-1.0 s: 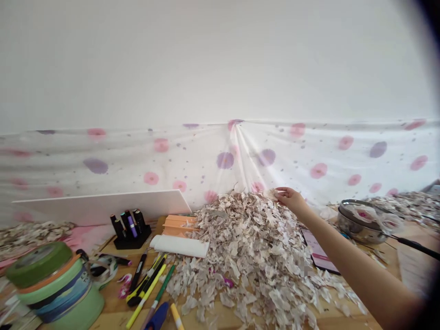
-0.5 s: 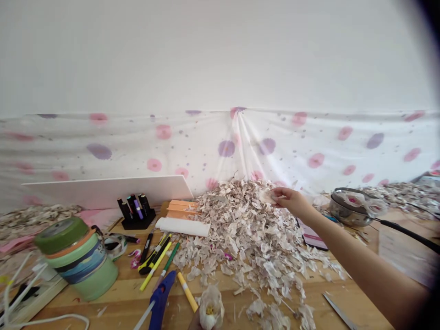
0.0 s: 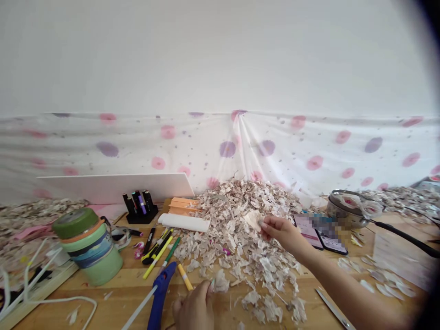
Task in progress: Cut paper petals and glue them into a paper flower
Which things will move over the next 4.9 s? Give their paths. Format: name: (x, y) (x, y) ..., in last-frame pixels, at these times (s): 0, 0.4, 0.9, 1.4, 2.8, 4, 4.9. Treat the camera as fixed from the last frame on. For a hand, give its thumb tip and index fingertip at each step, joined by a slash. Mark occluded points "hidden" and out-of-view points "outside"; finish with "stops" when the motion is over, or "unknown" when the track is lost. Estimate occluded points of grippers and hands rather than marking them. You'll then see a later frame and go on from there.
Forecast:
whitish paper petal piece: (252, 221) (249, 277) (249, 292) (249, 307) (257, 318) outside (253, 328)
small white paper flower: (219, 283) (223, 290) (246, 305) (245, 320) outside outside outside
left hand: (205, 292)/(215, 289) (220, 289)/(222, 277) (245, 295)/(241, 288) (246, 300)/(244, 302) (249, 318)/(243, 295) (253, 329)/outside (250, 321)/(252, 322)
right hand: (259, 223)/(263, 234) (261, 284)/(263, 297) (252, 301)/(247, 309) (253, 312)/(253, 320) (270, 306)/(263, 305) outside (255, 326)/outside

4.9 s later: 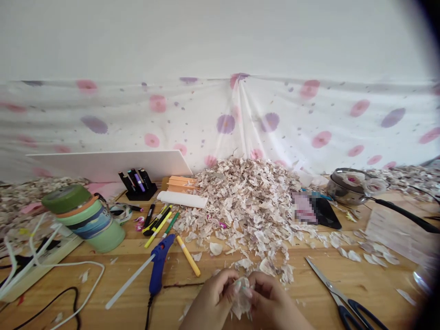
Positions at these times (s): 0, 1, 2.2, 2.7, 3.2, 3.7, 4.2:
whitish paper petal piece: (242, 289) (243, 284) (237, 259) (226, 253) (223, 246) (233, 245) (233, 246)
dark blue-handled scissors: (335, 291) (335, 291) (339, 299) (355, 300) (268, 300) (253, 293) (253, 287)
left hand: (240, 284)/(243, 283) (239, 292)/(245, 282) (241, 266)/(237, 262) (234, 261)/(229, 261) (231, 255)/(226, 259) (240, 254)/(236, 257) (240, 253)/(237, 259)
right hand: (244, 288)/(247, 299) (249, 282)/(245, 270) (349, 318)/(350, 308) (358, 316)/(357, 315) (263, 329)/(243, 296) (254, 322)/(233, 287) (254, 310)/(235, 292)

